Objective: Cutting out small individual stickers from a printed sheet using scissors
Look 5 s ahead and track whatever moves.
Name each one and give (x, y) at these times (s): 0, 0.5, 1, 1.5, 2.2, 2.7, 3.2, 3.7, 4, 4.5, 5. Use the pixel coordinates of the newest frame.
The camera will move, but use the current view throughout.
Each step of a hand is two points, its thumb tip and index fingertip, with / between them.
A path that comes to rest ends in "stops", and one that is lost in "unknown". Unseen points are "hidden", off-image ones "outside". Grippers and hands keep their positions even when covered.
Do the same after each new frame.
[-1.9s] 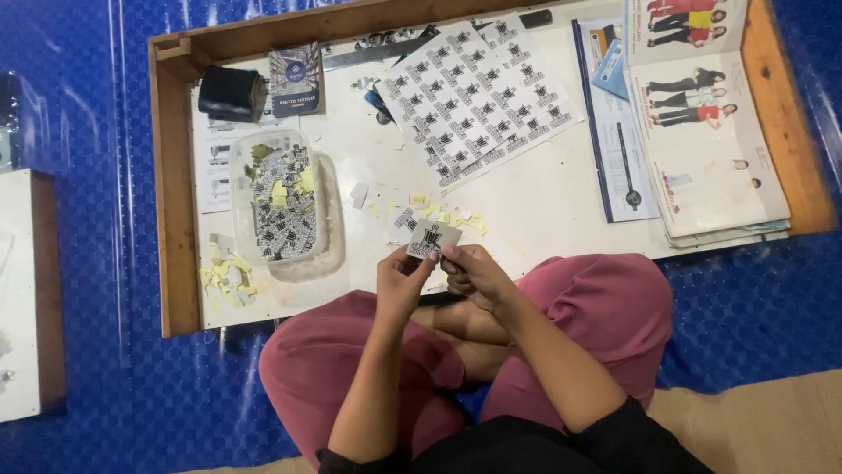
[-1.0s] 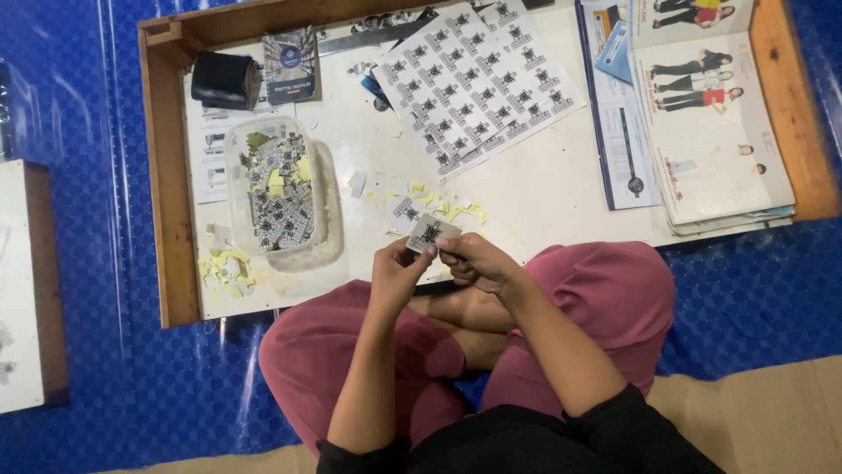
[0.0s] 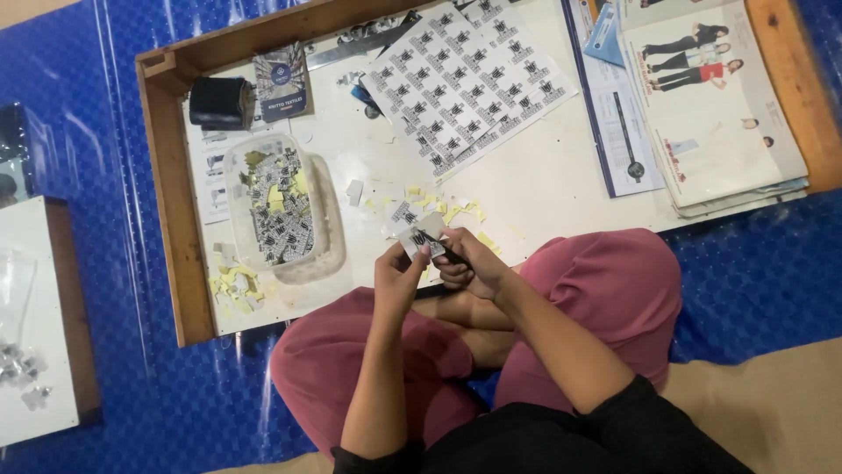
right hand: (446, 225)/(447, 258) (435, 235)/(444, 260) (441, 230)/(444, 258) (442, 228)/(447, 257) (442, 230)/(445, 258) (443, 238)/(445, 259) (438, 242)/(441, 264) stops

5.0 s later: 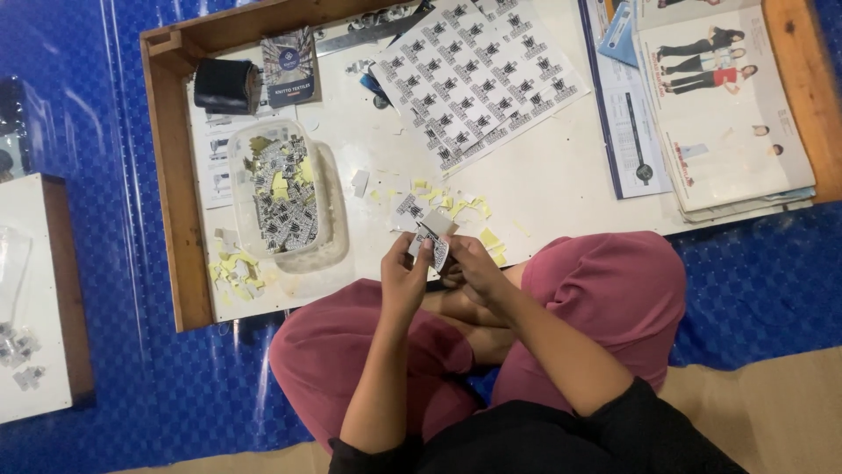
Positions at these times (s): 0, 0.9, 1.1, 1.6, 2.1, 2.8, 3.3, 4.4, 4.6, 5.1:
small black thread snips: (441, 240) (440, 232) (464, 214) (453, 206) (443, 207) (463, 195) (462, 197) (443, 220) stops
small black-and-white printed sticker: (432, 242) (434, 246) (430, 241) (423, 219) (421, 215) (428, 209) (426, 216) (414, 218) stops
left hand: (428, 241)/(432, 248) (431, 242)/(433, 251) (428, 235)/(424, 245) (420, 212)/(414, 210) (411, 206)/(414, 234) (433, 209)/(434, 216) (439, 219)/(436, 222) (428, 221)/(423, 223) stops
right hand: (443, 236)/(445, 255) (446, 228)/(443, 246) (470, 204)/(460, 227) (441, 217)/(450, 223) (431, 215)/(434, 222) (448, 202)/(450, 209) (449, 204)/(447, 209) (444, 206)/(452, 238) stops

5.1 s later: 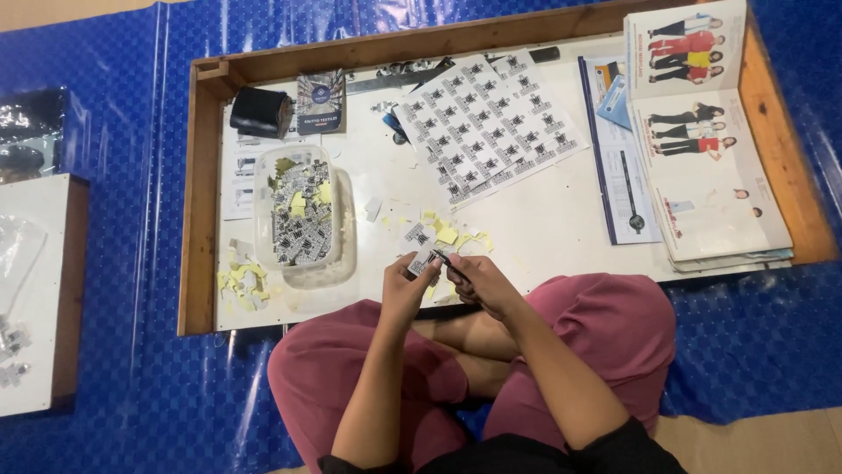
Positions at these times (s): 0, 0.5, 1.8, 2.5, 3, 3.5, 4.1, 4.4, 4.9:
small black thread snips: (450, 265) (448, 261) (450, 255) (449, 255) (449, 255) (465, 246) (468, 247) (460, 253) (449, 262)
small black-and-white printed sticker: (425, 258) (428, 260) (449, 268) (450, 267) (452, 271) (448, 266) (445, 263) (439, 262) (436, 264)
right hand: (453, 251)/(461, 282) (452, 252)/(463, 280) (460, 248)/(454, 272) (457, 259)/(443, 275) (453, 257)/(443, 277) (451, 253)/(451, 256) (452, 254)/(452, 255) (464, 246)/(448, 264) (455, 254)/(455, 278)

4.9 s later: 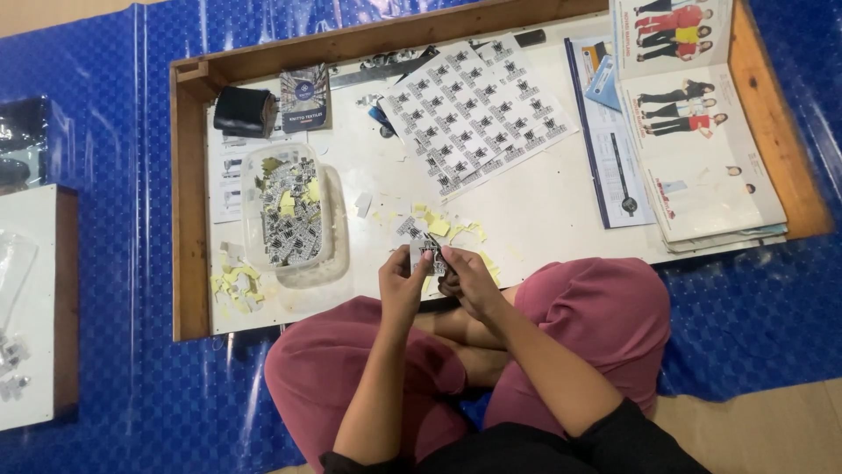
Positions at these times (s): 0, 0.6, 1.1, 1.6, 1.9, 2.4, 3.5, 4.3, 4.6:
small black thread snips: (441, 254) (456, 232) (460, 242) (453, 238) (441, 257) stops
small black-and-white printed sticker: (428, 257) (431, 256) (434, 257) (421, 258) (415, 256) (408, 255) (421, 255) (415, 257) (414, 258)
right hand: (446, 245)/(447, 270) (461, 234)/(445, 248) (446, 248)/(444, 248) (455, 245)/(450, 261) (448, 252)/(445, 275) stops

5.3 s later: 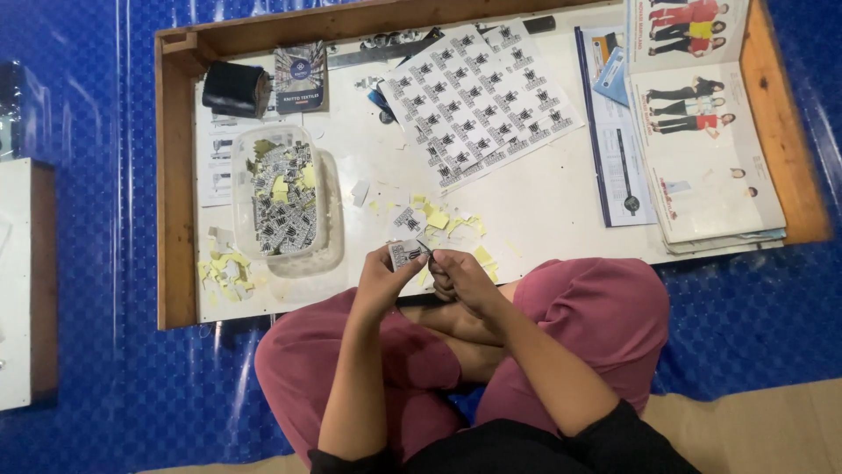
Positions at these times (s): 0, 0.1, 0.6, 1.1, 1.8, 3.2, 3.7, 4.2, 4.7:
small black thread snips: (430, 253) (429, 252) (433, 252) (433, 254) (442, 245) (442, 243) (456, 236) (457, 240) (438, 248)
small black-and-white printed sticker: (405, 254) (406, 254) (415, 238) (416, 241) (425, 249) (424, 245) (426, 251) (435, 242) (413, 237)
left hand: (427, 261)/(420, 257) (424, 260)/(417, 258) (420, 252)/(416, 251) (422, 255)/(416, 256) (442, 256)/(435, 253) (436, 252)/(432, 255) (435, 257)/(429, 257) (446, 245)/(445, 243) (429, 240)/(422, 254)
right hand: (438, 249)/(443, 272) (437, 249)/(442, 272) (442, 246)/(443, 269) (439, 247)/(444, 272) (450, 244)/(446, 266) (451, 240)/(451, 264) (443, 239)/(446, 249) (443, 244)/(441, 254) (446, 247)/(440, 273)

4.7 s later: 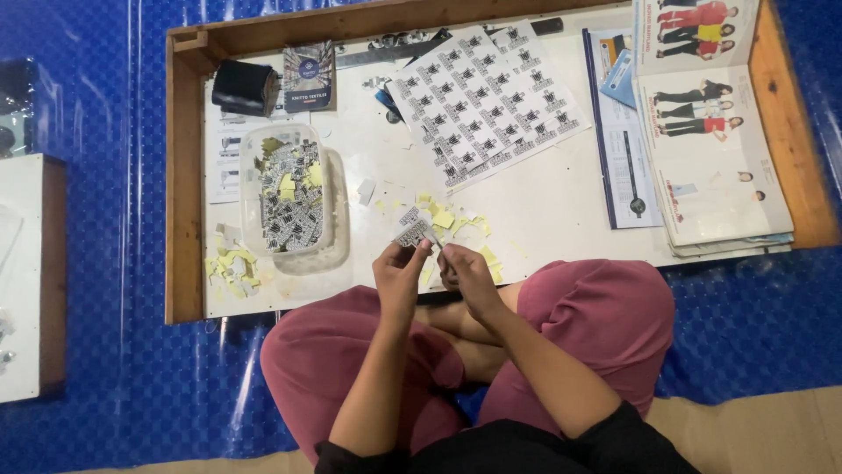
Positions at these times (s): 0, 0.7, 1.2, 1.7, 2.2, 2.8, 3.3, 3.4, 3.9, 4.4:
small black-and-white printed sticker: (416, 236) (425, 238) (423, 231) (427, 235) (433, 235) (438, 238) (431, 244) stops
left hand: (432, 239)/(425, 253) (434, 245)/(433, 243) (430, 243)/(429, 250) (432, 246)/(429, 253) (440, 245)/(438, 256) (450, 248)/(443, 258) (433, 243)/(431, 244) stops

